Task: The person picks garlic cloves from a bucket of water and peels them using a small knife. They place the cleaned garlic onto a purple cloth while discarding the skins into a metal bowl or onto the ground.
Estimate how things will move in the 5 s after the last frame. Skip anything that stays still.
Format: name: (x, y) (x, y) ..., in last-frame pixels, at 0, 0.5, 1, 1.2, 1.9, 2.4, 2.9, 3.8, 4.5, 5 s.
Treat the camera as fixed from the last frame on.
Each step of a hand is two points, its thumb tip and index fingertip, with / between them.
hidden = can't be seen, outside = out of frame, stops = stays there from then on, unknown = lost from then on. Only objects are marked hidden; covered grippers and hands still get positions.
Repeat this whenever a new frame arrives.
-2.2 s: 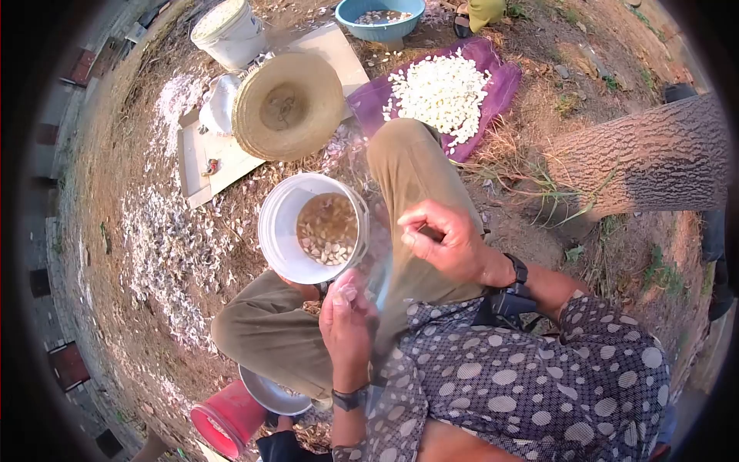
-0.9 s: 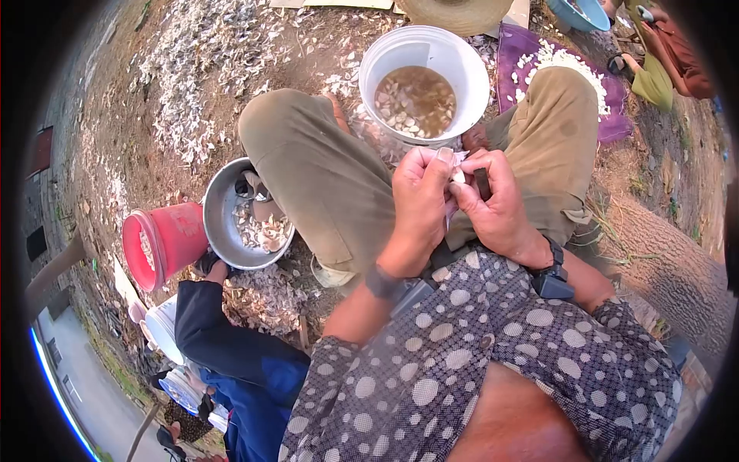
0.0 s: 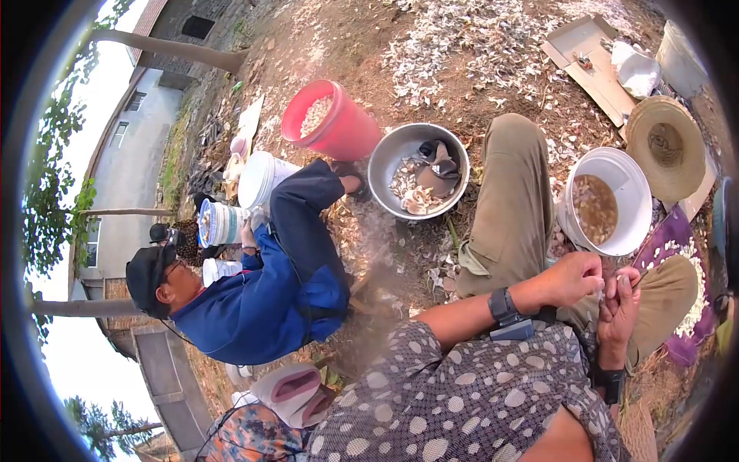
small black knife: (656, 313) (677, 329) (700, 367) (672, 392) (629, 424) (710, 335) (637, 289) (643, 291) (618, 297) (615, 302)
garlic clove: (605, 289) (685, 316) hidden hidden hidden hidden hidden hidden hidden hidden
garlic clove: hidden hidden hidden hidden hidden (626, 212) (622, 279) (626, 268) (610, 275) (608, 278)
left hand: (597, 281)/(590, 280) (594, 271)/(593, 268) (611, 210)/(608, 205) (624, 188)/(620, 182) (566, 208)/(564, 207) (628, 215)/(630, 219) (617, 286)/(633, 273) (607, 249)/(609, 253) (612, 261)/(606, 269) (610, 258)/(603, 267)
right hand: (627, 275)/(625, 275) (688, 320)/(687, 308) (702, 354)/(705, 345) (671, 378)/(671, 373) (627, 413)/(627, 410) (707, 318)/(707, 308) (629, 282)/(620, 285) (628, 273)/(632, 267) (605, 284)/(615, 276) (603, 281)/(611, 275)

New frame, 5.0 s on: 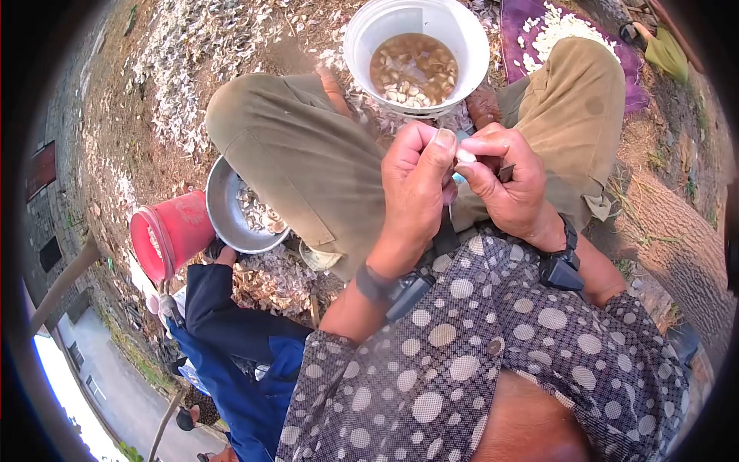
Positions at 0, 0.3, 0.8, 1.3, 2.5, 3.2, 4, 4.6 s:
small black knife: (505, 173) (513, 164) (524, 149) (555, 121) (563, 159) (512, 157) (462, 161) (449, 158)
garlic clove: (465, 156) (465, 155) (482, 157) (521, 135) hidden hidden hidden hidden
garlic clove: hidden hidden hidden hidden (465, 152) (454, 169) (430, 151) (427, 139)
left hand: (443, 132)/(446, 148) (442, 131)/(449, 149) (470, 140)/(465, 153) (439, 115)/(442, 131) (477, 147)/(473, 156) (463, 184)/(452, 115) (417, 140)/(430, 146) (425, 143)/(431, 141)
right hand: (462, 165)/(468, 147) (467, 168)/(469, 149) (484, 159)/(488, 146) (531, 128)/(524, 123) (549, 161)/(544, 152) (494, 169)/(485, 146) (442, 161)/(436, 138) (444, 170)/(449, 146)

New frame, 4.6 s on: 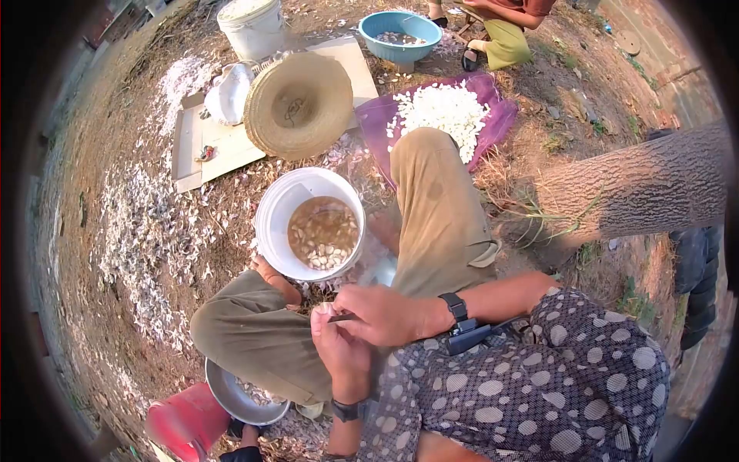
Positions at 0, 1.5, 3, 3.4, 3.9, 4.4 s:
small black knife: (343, 318) (367, 282) (336, 320) (338, 324) (338, 319) (333, 315)
garlic clove: (327, 311) (353, 302) hidden hidden hidden hidden
left hand: (331, 311)/(331, 309) (301, 303)/(321, 309) (307, 329)/(323, 329) (305, 329)/(317, 330) (306, 325)/(315, 329) (302, 331)/(310, 331)
right hand: (343, 327)/(340, 310) (357, 308)/(352, 295) (326, 324)/(317, 323) (330, 328)/(319, 324) (330, 329)/(325, 324) (323, 327)/(323, 323)

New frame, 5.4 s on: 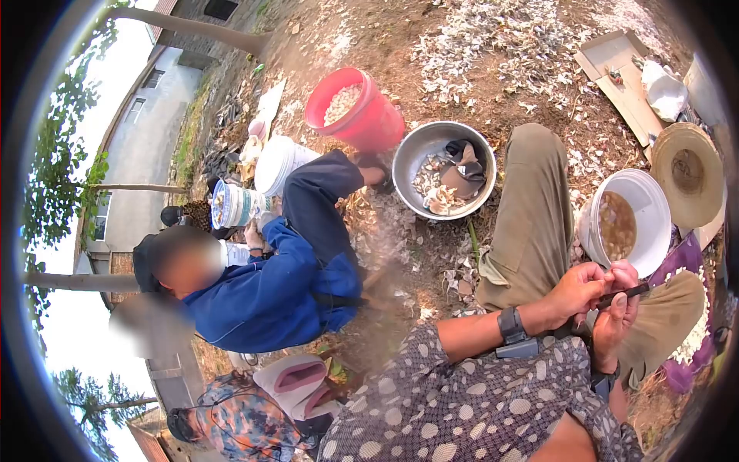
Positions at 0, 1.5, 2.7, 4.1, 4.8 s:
garlic clove: (604, 281) (604, 293) (600, 299) (592, 295) (604, 307)
left hand: (609, 279)/(604, 286) (601, 291)/(600, 297) (596, 301)/(598, 297) (597, 294)/(597, 283) (604, 315)/(608, 300)
right hand: (624, 296)/(618, 274) (626, 295)/(618, 293) (623, 304)/(620, 298) (612, 298)/(613, 290) (624, 306)/(618, 303)

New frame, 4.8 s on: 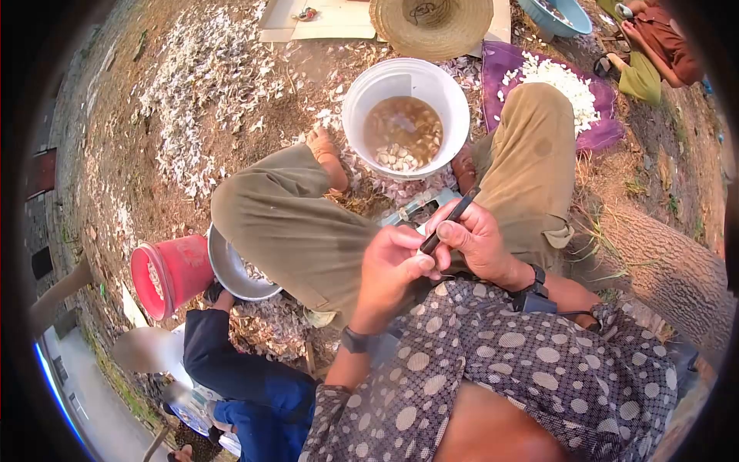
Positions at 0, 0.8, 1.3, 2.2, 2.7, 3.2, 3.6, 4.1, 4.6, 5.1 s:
small black knife: (448, 222) (472, 203) hidden hidden hidden hidden hidden hidden hidden hidden
garlic clove: (421, 253) (393, 247) hidden hidden hidden hidden hidden hidden hidden hidden
left hand: (430, 260)/(420, 242) (377, 242)/(397, 234) (443, 228)/(435, 218) (422, 108)/(422, 110) (400, 132)/(401, 126) (404, 145)/(410, 136) (391, 127)/(396, 121) (434, 149)/(439, 147) (400, 139)/(394, 135) (413, 132)/(415, 129)
right hand: (443, 225)/(436, 226) (463, 205)/(455, 206) (461, 253)/(453, 229) (629, 149)/(617, 145) (607, 307)/(596, 313) (604, 247)/(595, 250) (594, 243)/(585, 246) (595, 249)/(586, 250) (590, 226)/(582, 230) (594, 256)/(586, 258)

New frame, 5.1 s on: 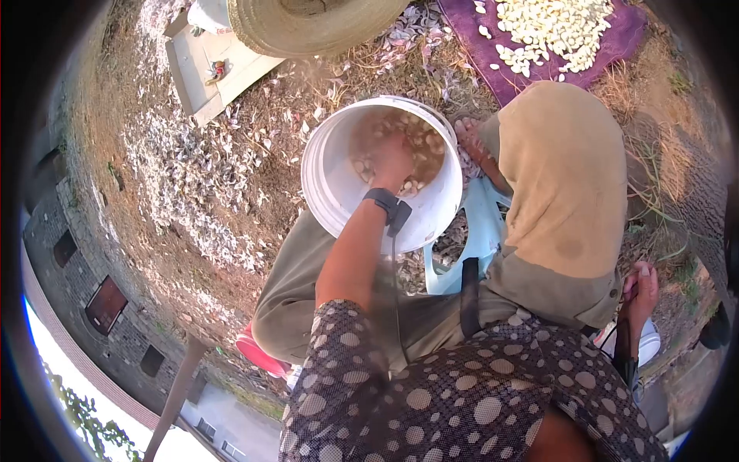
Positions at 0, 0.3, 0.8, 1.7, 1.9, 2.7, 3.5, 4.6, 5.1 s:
small black knife: hidden hidden hidden (458, 368) (430, 372) (456, 382) (467, 375) (491, 379) (507, 372)
garlic clove: hidden hidden (383, 210) (448, 379) (429, 380) (441, 388) (444, 379) (484, 379) (492, 379)
left hand: (405, 145)/(405, 138) (413, 150)/(413, 146) (385, 209)/(384, 200) (450, 384)/(443, 379) (438, 381)/(428, 377) (421, 396)/(430, 381) (425, 383)/(430, 378) (423, 347)/(416, 346) (475, 382)/(477, 381)
right hand: (646, 266)/(638, 264) (642, 247)/(633, 247) (656, 234)/(645, 226) (455, 376)/(453, 369) (433, 380)/(431, 376) (449, 389)/(445, 379) (446, 380)/(448, 367) (492, 379)/(477, 377) (497, 378)/(489, 368)

